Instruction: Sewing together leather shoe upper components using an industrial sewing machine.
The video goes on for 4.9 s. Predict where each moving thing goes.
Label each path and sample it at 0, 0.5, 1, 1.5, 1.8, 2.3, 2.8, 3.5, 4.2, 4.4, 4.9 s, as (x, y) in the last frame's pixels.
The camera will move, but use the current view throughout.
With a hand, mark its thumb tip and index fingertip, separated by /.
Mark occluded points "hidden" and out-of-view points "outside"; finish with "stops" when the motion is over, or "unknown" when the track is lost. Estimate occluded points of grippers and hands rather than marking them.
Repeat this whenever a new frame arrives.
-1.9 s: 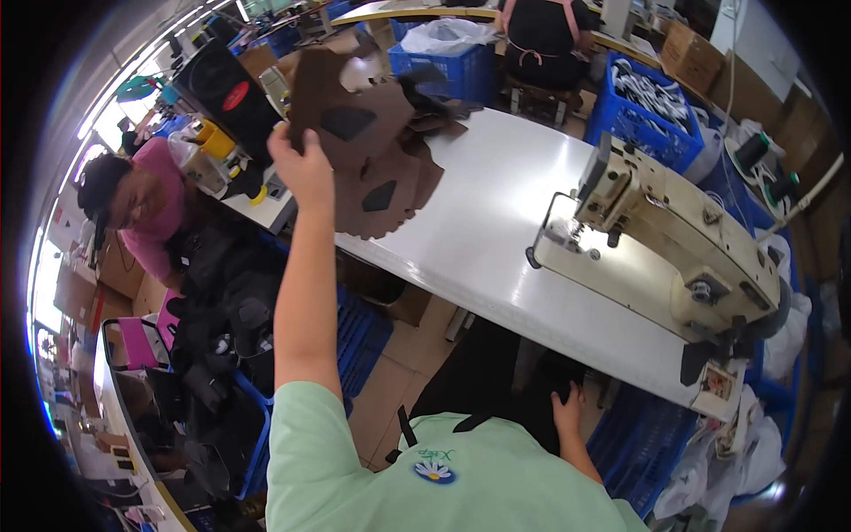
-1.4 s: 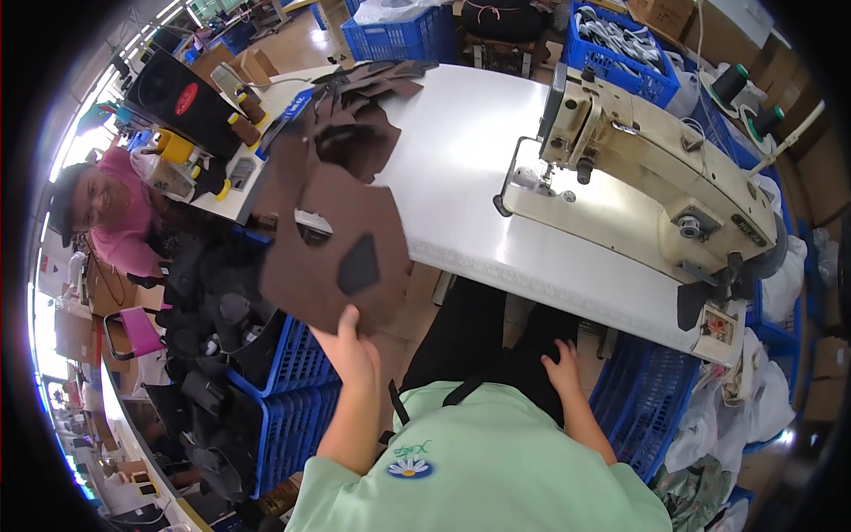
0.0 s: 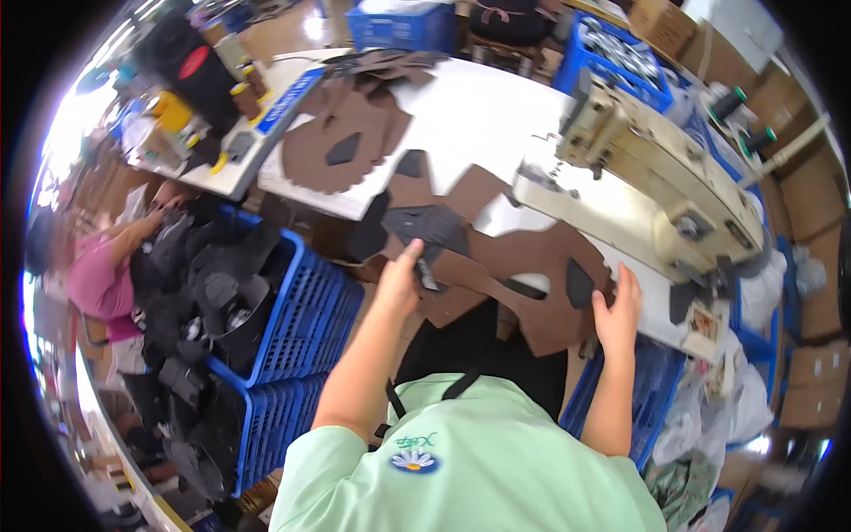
brown leather shoe upper: (485, 253) (489, 247) (491, 260) (497, 266) (492, 264) (487, 261) (486, 268) (508, 268) (499, 261) (481, 262) (476, 258)
small dark gray leather patch: (682, 301) (682, 301) (682, 301) (682, 301) (682, 301) (682, 301) (682, 301) (682, 301) (676, 290) (685, 297) (594, 274)
left hand: (419, 242)/(427, 242) (439, 246)/(449, 244) (444, 256)/(455, 257) (454, 361)/(463, 333) (467, 364)/(472, 359) (463, 364)/(467, 360) (464, 366)/(468, 357) (565, 280)/(580, 269) (658, 316)/(656, 308) (667, 305)/(666, 299) (556, 297)/(579, 272)
right hand: (600, 296)/(623, 267) (573, 274)/(590, 249) (572, 279)/(590, 255) (573, 283)/(591, 258) (575, 278)/(593, 252) (566, 270)/(586, 245) (564, 275)/(584, 250) (548, 272)/(571, 250) (544, 277)/(569, 251) (549, 278)/(572, 249) (568, 277)/(584, 251)

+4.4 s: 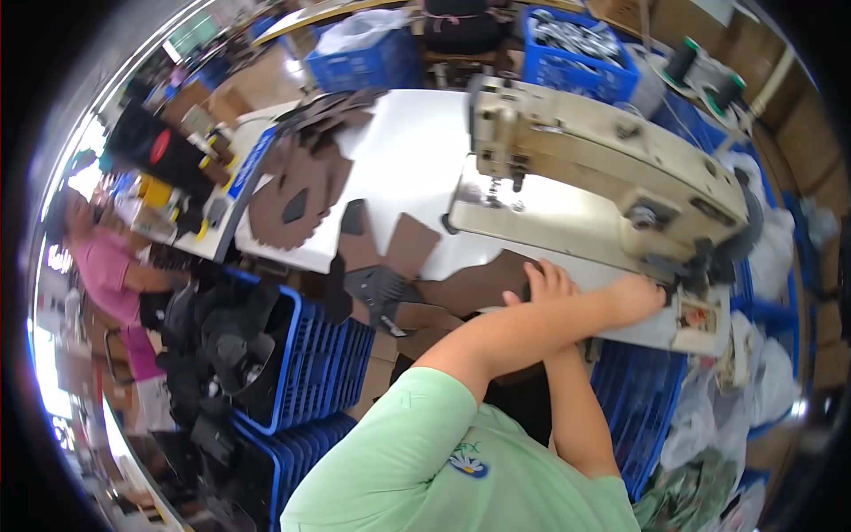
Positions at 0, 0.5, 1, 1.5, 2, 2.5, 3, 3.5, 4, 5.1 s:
brown leather shoe upper: (432, 293) (433, 288) (459, 303) (454, 290) (452, 297) (454, 292) (453, 292) (436, 312) (450, 301) (469, 295)
small dark gray leather patch: (666, 293) (526, 296) (431, 258) (350, 191) (363, 183) (364, 184) (372, 187) (362, 190) (424, 252) (454, 241)
left hand: (647, 305)/(646, 298) (494, 323)/(509, 296) (410, 296)/(418, 267) (340, 233)/(337, 201) (352, 209)/(354, 186) (355, 205)/(357, 185) (360, 208)/(362, 189) (339, 214)/(347, 193) (383, 282)/(403, 251) (453, 279)/(448, 246)
right hand: (505, 299)/(526, 265) (526, 294)/(540, 264) (528, 296)/(549, 266) (526, 299)/(550, 270) (526, 302)/(550, 273) (532, 297)/(553, 269) (527, 299)/(550, 269) (515, 306)/(537, 273) (511, 298)/(532, 269) (531, 261)/(542, 232)

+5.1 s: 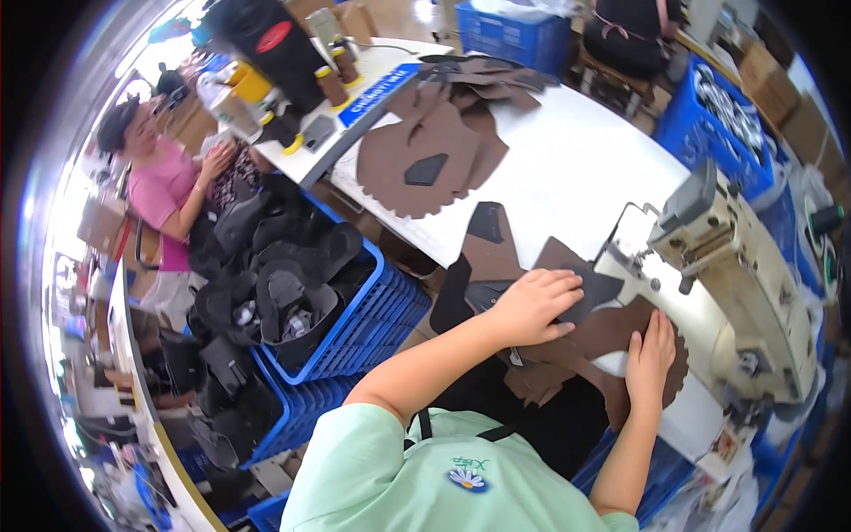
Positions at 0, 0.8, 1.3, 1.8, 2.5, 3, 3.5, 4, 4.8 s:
brown leather shoe upper: (565, 339) (561, 347) (563, 329) (571, 328) (572, 318) stops
small dark gray leather patch: (589, 293) (600, 287) (588, 273) (593, 262) (610, 252) (606, 260) (602, 270) (604, 270) (606, 276)
left hand: (569, 327)/(579, 293) (576, 327)/(576, 297) (569, 285)/(591, 258) (576, 258)/(616, 243) (604, 267)/(622, 234) (605, 278)/(614, 255) (589, 289)/(607, 275) (588, 287)/(609, 277) (582, 291)/(611, 283)
right hand: (637, 336)/(657, 313) (589, 327)/(608, 297) (578, 323)/(601, 301) (577, 325)/(601, 301) (582, 307)/(606, 284) (588, 322)/(612, 305) unknown

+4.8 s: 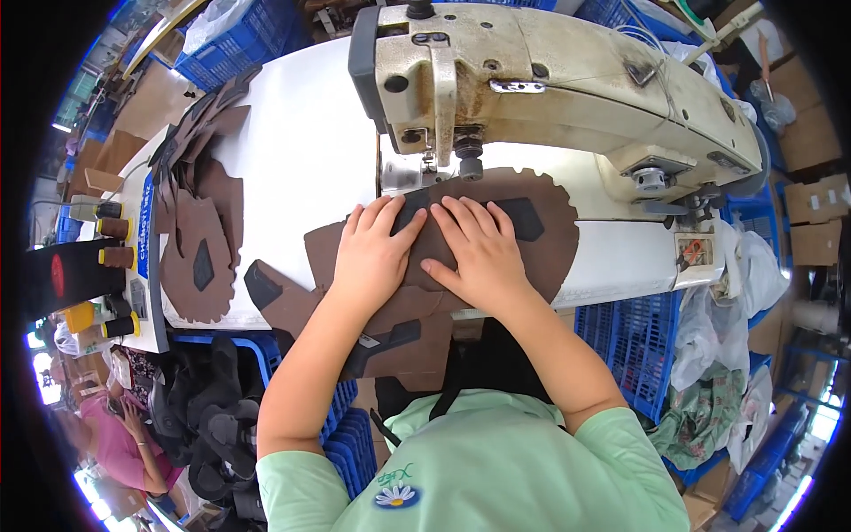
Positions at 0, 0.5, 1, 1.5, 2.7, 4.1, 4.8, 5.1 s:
brown leather shoe upper: (415, 273) (419, 259) (418, 258) (421, 255) (420, 259) (419, 256) (418, 249) (421, 244)
small dark gray leather patch: (411, 207) (414, 186) (411, 185) (408, 185) (399, 183) (390, 180) (395, 173) (395, 173)
left hand: (400, 241)/(421, 209) (402, 219)/(423, 187) (401, 217)/(424, 184) (400, 216)/(419, 185) (389, 240)/(410, 196) (395, 222)/(407, 195) (384, 226)/(397, 197) (389, 221)/(401, 194)
right hand: (430, 262)/(444, 208) (433, 239)/(444, 185) (432, 238)/(443, 184) (429, 239)/(440, 186) (428, 237)/(439, 187) (439, 230)/(443, 191) (443, 218)/(446, 181) (443, 216)/(445, 179)

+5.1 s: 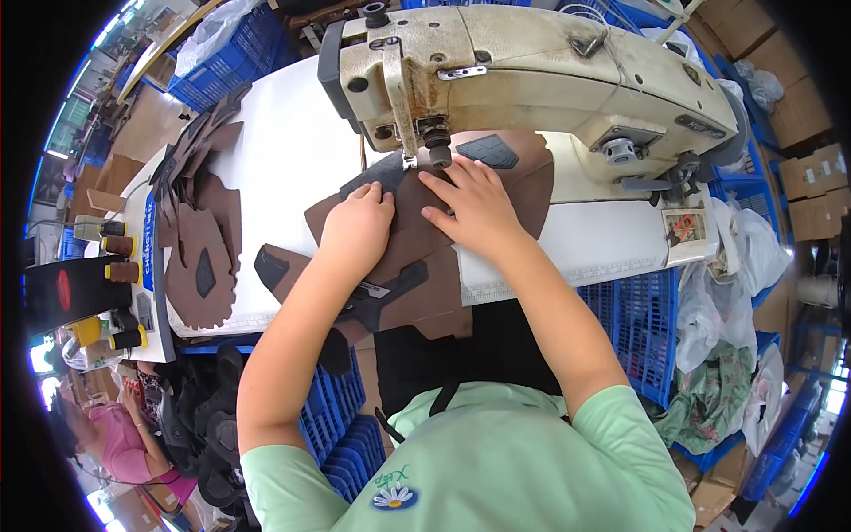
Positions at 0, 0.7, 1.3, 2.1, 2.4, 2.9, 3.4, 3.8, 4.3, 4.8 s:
brown leather shoe upper: (410, 239) (434, 239) (425, 245) (430, 239) (430, 230) (435, 227) (423, 219) (416, 210) (413, 202) (410, 206)
small dark gray leather patch: (380, 174) (379, 178) (384, 176) (383, 173) (382, 167) (383, 170) (377, 160) stops
left hand: (378, 219)/(387, 194) (401, 212)/(399, 192) (408, 220)/(407, 194) (413, 213)/(413, 188) (413, 204)/(415, 182) (410, 202)/(415, 192) (402, 192)/(406, 181) (400, 196)/(399, 185) (398, 189)/(398, 173) (389, 197)/(388, 180)
right hand: (428, 211)/(428, 176) (443, 194)/(437, 168) (434, 222)/(428, 196) (447, 220)/(433, 199) (446, 212)/(433, 191) (464, 245)/(453, 216) (443, 235)/(438, 204) (436, 228)/(434, 197) (429, 221)/(431, 190) (430, 218)/(435, 189)

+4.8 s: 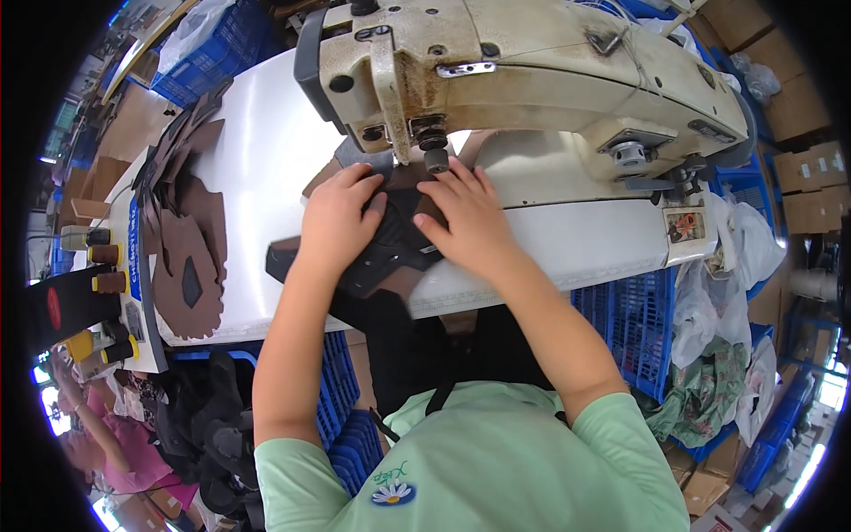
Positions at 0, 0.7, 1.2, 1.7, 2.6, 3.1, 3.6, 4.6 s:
brown leather shoe upper: (402, 206) (425, 215) (417, 211) (411, 209) (410, 204) (415, 202) (413, 179) (415, 177)
small dark gray leather patch: (362, 157) (362, 165) (376, 168) (376, 168) (377, 160) (383, 165) (377, 173) (386, 178)
left hand: (379, 197)/(377, 178) (407, 207)/(393, 182) (378, 181)/(372, 170) (384, 181)/(373, 166) (384, 155)/(378, 148) (379, 166)/(370, 155) (377, 165)/(374, 150) (383, 163)/(377, 138)
right hand: (423, 218)/(427, 187) (451, 195)/(442, 169) (440, 205)/(429, 188) (416, 235)/(419, 201) (419, 209)/(420, 176) (440, 200)/(436, 175) (417, 225)/(402, 205) (404, 234)/(389, 217)

